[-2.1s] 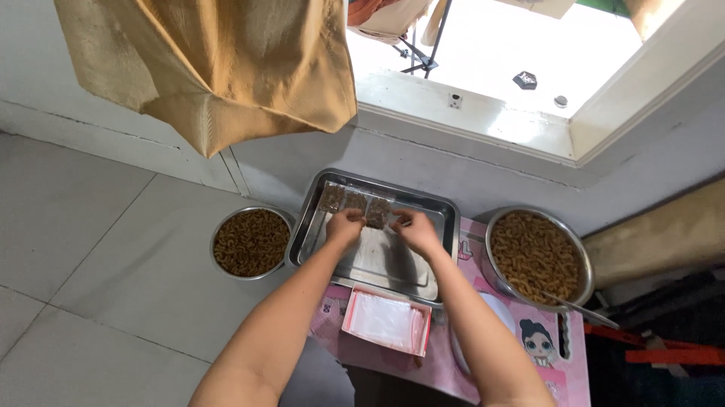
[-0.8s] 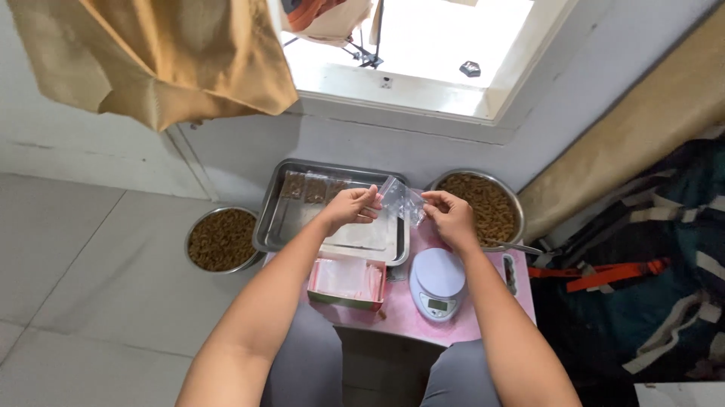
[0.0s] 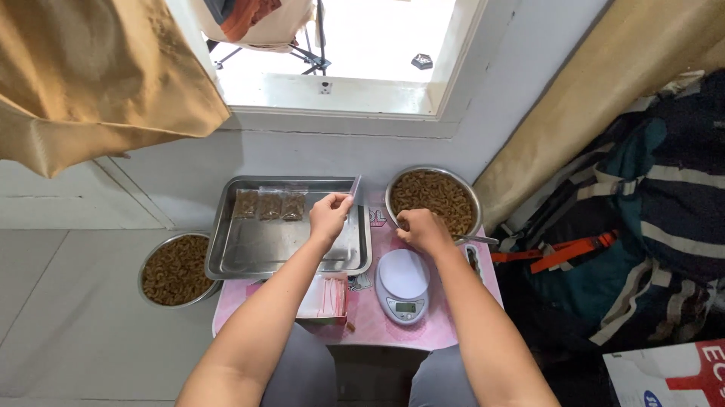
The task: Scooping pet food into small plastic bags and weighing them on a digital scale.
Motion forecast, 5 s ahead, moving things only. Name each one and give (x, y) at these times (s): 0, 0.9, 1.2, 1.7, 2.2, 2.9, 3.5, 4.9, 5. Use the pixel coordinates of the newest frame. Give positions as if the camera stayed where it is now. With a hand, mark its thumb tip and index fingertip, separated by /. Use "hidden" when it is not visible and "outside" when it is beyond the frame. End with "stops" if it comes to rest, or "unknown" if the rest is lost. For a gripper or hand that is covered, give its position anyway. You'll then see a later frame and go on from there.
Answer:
steel rectangular tray: (289, 226) (289, 226) (289, 226) (289, 226) (273, 225) stops
steel bowl of pet food: (434, 205) (462, 207) stops
open cardboard box of bags: (323, 298) (323, 298) (323, 298) (323, 298) (323, 298) (321, 298) (381, 205) stops
small clear zip bag: (355, 188) (348, 186) (343, 185) (319, 183) (296, 182) (298, 182) stops
left hand: (351, 199)/(351, 198) (344, 196)/(345, 195) (341, 195)/(341, 194) (318, 193)/(319, 193) (296, 193)/(297, 193) (298, 193)/(299, 193) stops
right hand: (398, 229)/(398, 221) (438, 245)/(433, 233) (419, 238)/(431, 225) (367, 237)/(371, 234) (351, 240)/(356, 233) (344, 274)/(346, 277) (405, 224)/(398, 231) (358, 258)/(346, 251) (355, 269)/(345, 254)

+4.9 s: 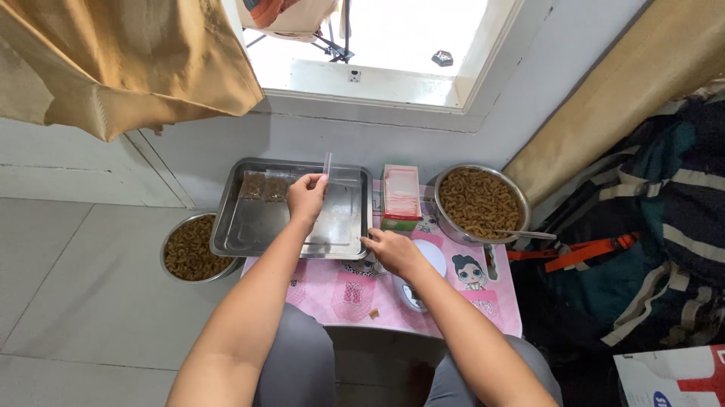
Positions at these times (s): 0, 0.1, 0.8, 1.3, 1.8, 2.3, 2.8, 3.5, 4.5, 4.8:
small clear zip bag: (327, 166) (326, 166) (328, 166) (326, 166) (337, 166) (394, 174) (418, 180) (437, 202) (456, 197) (454, 202)
left hand: (325, 178)/(326, 178) (324, 178)/(326, 178) (326, 178)/(327, 178) (324, 178)/(325, 178) (335, 178)/(335, 178) (393, 187)/(389, 184) (430, 201)/(425, 199) (438, 200)/(428, 206) (458, 208)/(462, 187) (457, 209)/(468, 194)
right hand: (375, 246)/(364, 239) (372, 257)/(363, 242) (373, 257)/(371, 245) (379, 257)/(377, 246) (375, 258)/(374, 244) (415, 202)/(414, 202) (430, 187)/(424, 187) (456, 200)/(452, 196) (471, 192)/(469, 192) (467, 194)/(465, 206)

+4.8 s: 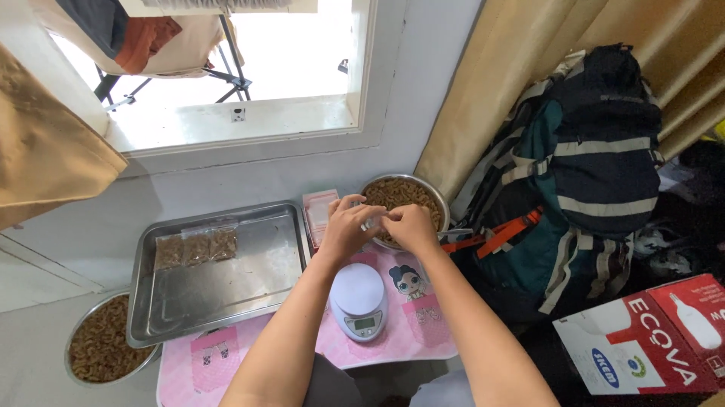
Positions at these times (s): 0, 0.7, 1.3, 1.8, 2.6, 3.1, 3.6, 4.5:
small clear zip bag: (372, 223) (359, 218) (353, 223) (366, 229) (362, 227) (361, 226) (357, 221) (362, 227)
metal spoon: (454, 232) (442, 218) (422, 216) (424, 209) (415, 204) (423, 197) (417, 218) (412, 205)
left hand: (377, 228)/(382, 210) (365, 215)/(360, 203) (362, 225)/(352, 204) (375, 234)/(370, 213) (373, 234)/(367, 211) (370, 228)/(362, 208) (365, 222)/(358, 201) (372, 231)/(364, 209)
right hand: (380, 212)/(382, 225) (430, 224)/(438, 214) (429, 210)/(423, 213) (446, 200)/(438, 205) (435, 190)/(426, 197) (445, 188)/(435, 192) (426, 211)/(420, 214) (431, 195)/(424, 199)

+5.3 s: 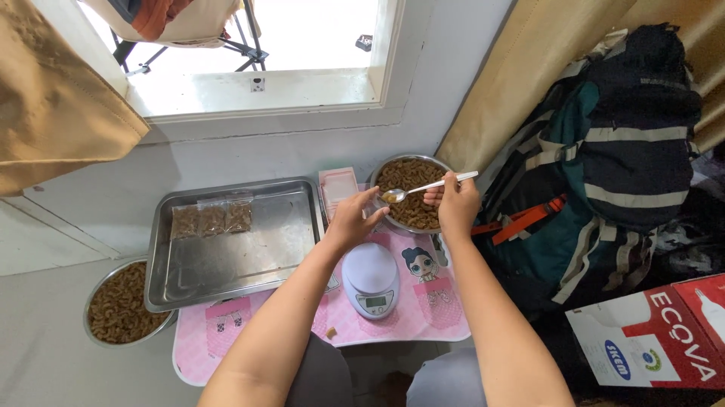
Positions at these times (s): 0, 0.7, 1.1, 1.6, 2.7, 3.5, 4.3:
metal spoon: (427, 187) (425, 179) (433, 199) (429, 199) (424, 181) (430, 201) (428, 186)
right hand: (451, 174)/(442, 179) (451, 169)/(440, 174) (442, 191)/(436, 194) (450, 191)/(442, 194) (448, 170)/(438, 177) (440, 193)/(434, 195) (449, 174)/(442, 179)

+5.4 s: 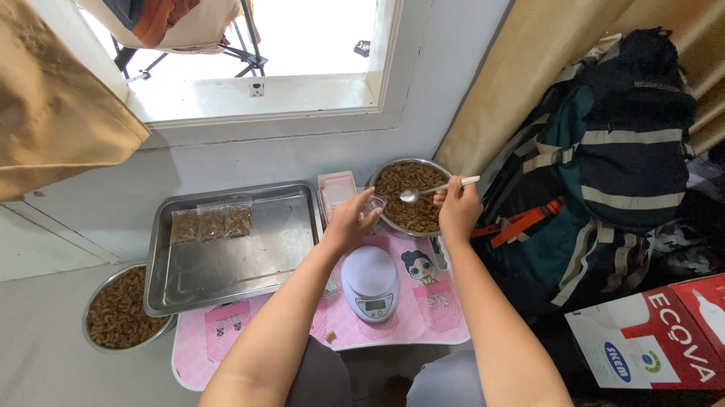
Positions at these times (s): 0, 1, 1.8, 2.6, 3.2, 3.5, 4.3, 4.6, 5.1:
metal spoon: (436, 189) (431, 194) (426, 186) (434, 200) (427, 203) (432, 192) (423, 187) (422, 185) (427, 204)
right hand: (458, 179)/(448, 183) (455, 186)/(445, 189) (448, 175)/(439, 181) (450, 187)/(444, 191) (448, 195)/(440, 198) (456, 184)/(446, 188) (446, 175)/(437, 181) (444, 172)/(434, 180) (441, 192)/(434, 195)

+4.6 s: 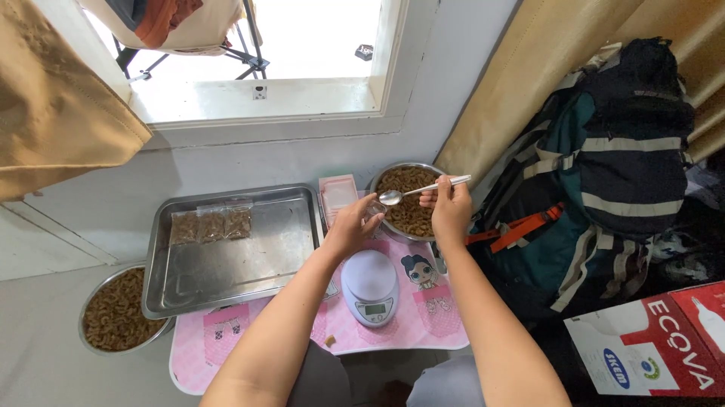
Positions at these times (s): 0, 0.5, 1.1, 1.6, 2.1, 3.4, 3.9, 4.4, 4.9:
metal spoon: (424, 189) (428, 208) (427, 208) (426, 194) (423, 196) (424, 191) (418, 192) (404, 197) (396, 205)
right hand: (446, 177)/(436, 185) (442, 196)/(435, 200) (447, 201)/(438, 205) (448, 187)/(438, 192) (443, 185)/(436, 191) (444, 180)/(435, 187) (437, 179)/(429, 187) (419, 183)/(411, 192) (399, 193)/(396, 203)

